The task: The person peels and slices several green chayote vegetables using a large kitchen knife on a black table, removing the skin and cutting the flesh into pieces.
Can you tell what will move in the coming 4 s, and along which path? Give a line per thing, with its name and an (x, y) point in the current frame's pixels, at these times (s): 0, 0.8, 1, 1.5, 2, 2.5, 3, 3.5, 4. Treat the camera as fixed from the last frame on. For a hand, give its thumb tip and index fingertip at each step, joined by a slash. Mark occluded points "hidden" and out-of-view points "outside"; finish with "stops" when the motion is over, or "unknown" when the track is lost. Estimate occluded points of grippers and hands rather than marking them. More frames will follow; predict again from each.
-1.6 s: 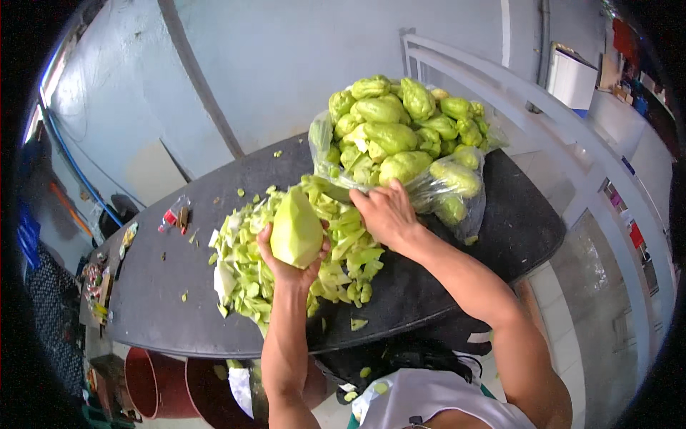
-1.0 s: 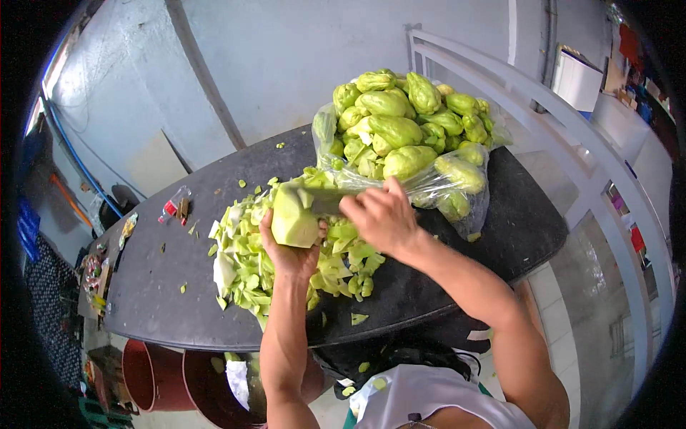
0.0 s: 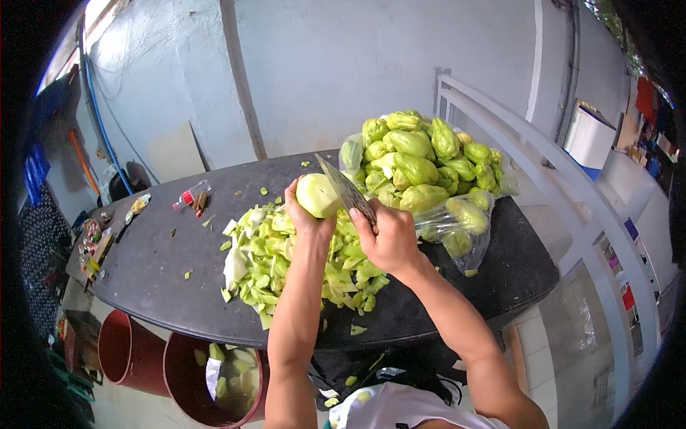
large kitchen knife with wooden handle: (347, 191) (349, 220) (353, 224) (359, 221) (360, 221) (362, 220) (367, 218) (379, 223) (385, 222)
peeled pale green chayote: (317, 195) (324, 211) (321, 214) (327, 216) (331, 219) (335, 220) (341, 217) (350, 218) (360, 216)
left hand: (293, 182)/(310, 174) (301, 189)/(313, 186) (293, 190)/(307, 187) (299, 191)/(311, 189) (307, 194)/(314, 194) (308, 196)/(314, 195) (310, 195)/(318, 194) (330, 197)/(341, 196) (357, 205)/(359, 200)
right hand: (355, 213)/(368, 222) (356, 234)/(366, 240) (354, 237)/(366, 245) (359, 235)/(364, 234) (358, 243)/(360, 233) (357, 245)/(361, 234) (357, 244)/(363, 233) (368, 242)/(369, 230) (368, 242)/(369, 214)

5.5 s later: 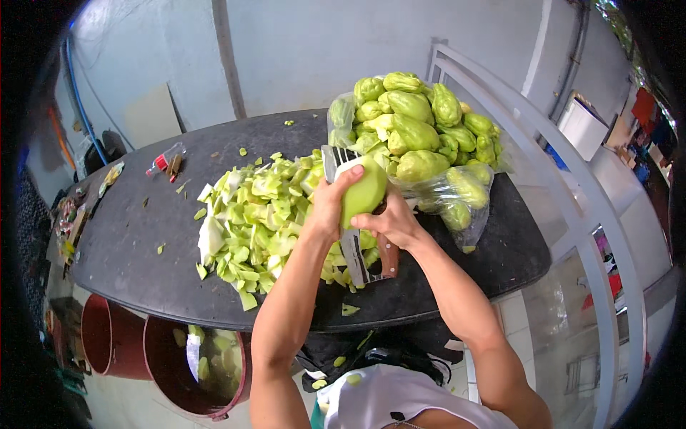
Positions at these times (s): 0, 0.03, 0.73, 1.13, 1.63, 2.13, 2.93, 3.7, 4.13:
large kitchen knife with wooden handle: (356, 231) (356, 231) (381, 194) (404, 172) (365, 198) (372, 193) (383, 183) stops
peeled pale green chayote: (363, 189) (364, 189) (330, 170) (329, 174) (313, 166) (320, 167) (347, 177) (352, 193) (353, 192)
peeled chayote half: hidden hidden (362, 198) (378, 198) stops
left hand: (356, 165)/(358, 166) (356, 166)/(360, 169) (318, 164)/(311, 160) (291, 163)/(317, 160) (287, 156)/(309, 144) (298, 149)/(314, 125) (327, 156)/(342, 132) (332, 151)/(356, 149) (331, 151)/(360, 154)
right hand: (357, 217)/(359, 179) (355, 218)/(357, 179) (371, 187)/(381, 164) (397, 174)/(404, 169) (368, 189)/(373, 199) (375, 186)/(384, 200) (382, 175)/(382, 187) stops

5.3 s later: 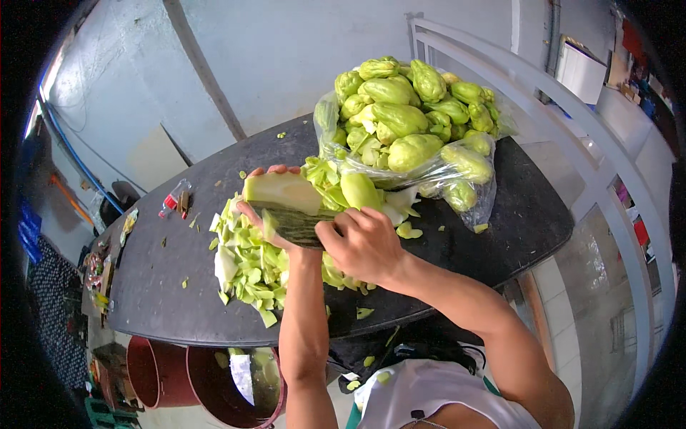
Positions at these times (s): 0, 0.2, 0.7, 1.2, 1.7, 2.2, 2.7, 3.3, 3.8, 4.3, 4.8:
large kitchen knife with wooden handle: (300, 225) (295, 216) (294, 206) (313, 186) (336, 184) (358, 171) (357, 158) (301, 207) (300, 195) (346, 197) (346, 197)
peeled pale green chayote: (283, 193) (292, 189) (294, 184) (296, 183) (304, 197) (314, 204) (296, 191) (292, 184) (298, 179) (290, 196) (303, 202)
left hand: (232, 206)/(256, 173) (242, 203)/(270, 170) (248, 188)/(275, 165) (288, 180)/(283, 154) (297, 197)/(300, 158) (306, 202)/(325, 164) (275, 178)/(301, 157) (252, 188)/(282, 159) (261, 187)/(287, 161) (250, 178)/(286, 158) (268, 175)/(312, 160)
right hand: (330, 241)/(332, 233) (330, 234)/(331, 226) (330, 227)/(330, 219) (330, 208)/(335, 200) (353, 196)/(360, 188) (367, 179)/(376, 175) (364, 176)/(375, 177) (337, 231)/(337, 222) (327, 219)/(332, 212) (348, 200)/(352, 199) (345, 195)/(357, 203)

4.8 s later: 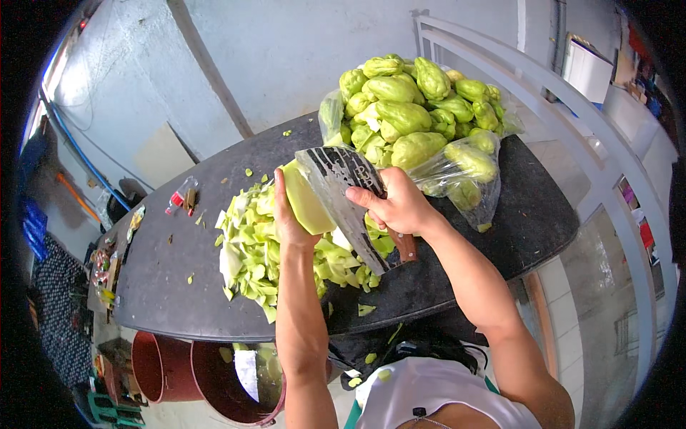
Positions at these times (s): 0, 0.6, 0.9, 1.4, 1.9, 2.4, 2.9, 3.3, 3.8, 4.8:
large kitchen knife with wooden handle: (348, 195) (370, 175) (360, 190) (357, 171) (381, 157) (402, 105) (401, 115) (419, 129) (415, 136) (367, 194)
peeled pale green chayote: (305, 199) (308, 187) (277, 177) (285, 206) (289, 200) (205, 371) hidden hidden hidden hidden
peeled chayote half: (372, 206) (372, 206) (372, 206) (372, 206) (372, 206) (372, 206) (372, 206) (387, 208) (370, 192) (294, 184)
left hand: (271, 173)/(315, 159) (291, 167)/(308, 152) (303, 162)/(283, 159) (307, 221)/(290, 162) (302, 212)/(293, 174) (204, 351)/(202, 348) (254, 348)/(256, 347) (364, 230)/(384, 199) (365, 213)/(364, 175) (270, 171)/(298, 154)
right hand: (347, 193)/(359, 201) (367, 175)/(382, 193) (363, 192)/(373, 195) (389, 181)/(379, 169) (417, 166)/(405, 154) (432, 125)/(434, 118) (402, 133)/(405, 111) (426, 129)/(424, 122) (422, 134)/(422, 134) (371, 186)/(379, 191)

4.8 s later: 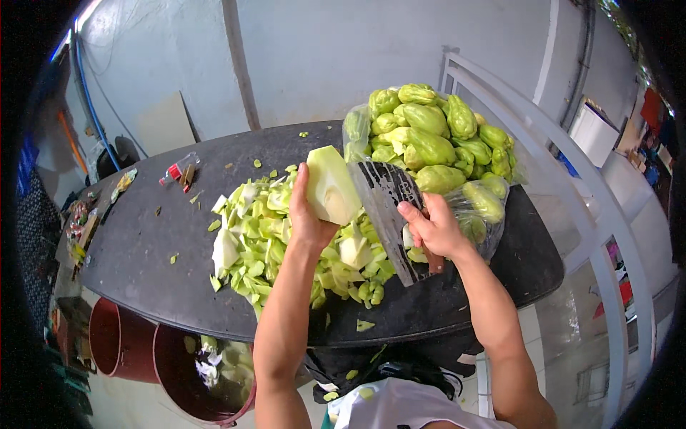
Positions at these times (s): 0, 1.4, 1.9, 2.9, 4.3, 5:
large kitchen knife with wooden handle: (391, 212) (392, 214) (389, 217) (401, 192) (313, 226) (340, 199)
peeled chayote half: (331, 186) (352, 200) (350, 201) (369, 205) (315, 198) (335, 194)
left hand: (301, 166)/(331, 157) (324, 171)/(346, 155) (327, 176)/(350, 162) (332, 179)/(357, 166) (271, 203)/(293, 171) (344, 201)/(308, 153)
right hand: (398, 205)/(402, 211) (400, 208)/(403, 216) (394, 210)/(396, 212) (409, 189)/(408, 200) (345, 256)/(352, 246) (364, 226)/(368, 218)

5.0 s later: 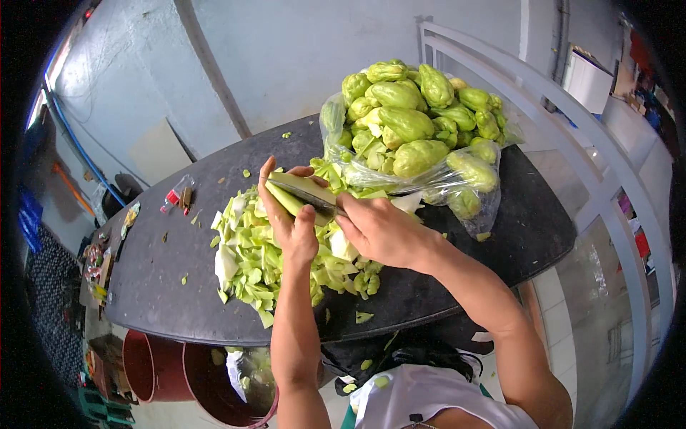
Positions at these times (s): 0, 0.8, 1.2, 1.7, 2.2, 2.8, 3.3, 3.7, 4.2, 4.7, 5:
large kitchen knife with wooden handle: (311, 197) (360, 172) (383, 166) (450, 119) (519, 125) (531, 132) (520, 118) (341, 192) (335, 195) (360, 177) (345, 195)
peeled chayote half: (298, 196) (313, 204) (293, 200) (202, 382) hidden hidden hidden hidden hidden hidden hidden
green unpeeled chayote: hidden hidden hidden hidden hidden (371, 118) (359, 114) (300, 173) (294, 207) (286, 194) (289, 207)
left hand: (309, 200)/(273, 159) (297, 212)/(312, 163) (280, 196)/(291, 182) (196, 373)/(190, 369) (273, 364)/(277, 361) (404, 112)/(384, 116) (342, 98)/(356, 103) (322, 196)/(295, 163) (316, 217)/(289, 184) (263, 191)/(284, 180) (274, 198)/(293, 186)
right hand: (339, 220)/(343, 212) (373, 180)/(380, 176) (389, 165)/(392, 167) (454, 122)/(456, 129) (530, 119)/(531, 127) (539, 126)/(541, 133) (513, 123)/(515, 126) (374, 198)/(377, 196) (361, 199)/(360, 196) (383, 190)/(388, 184) (381, 208)/(381, 201)

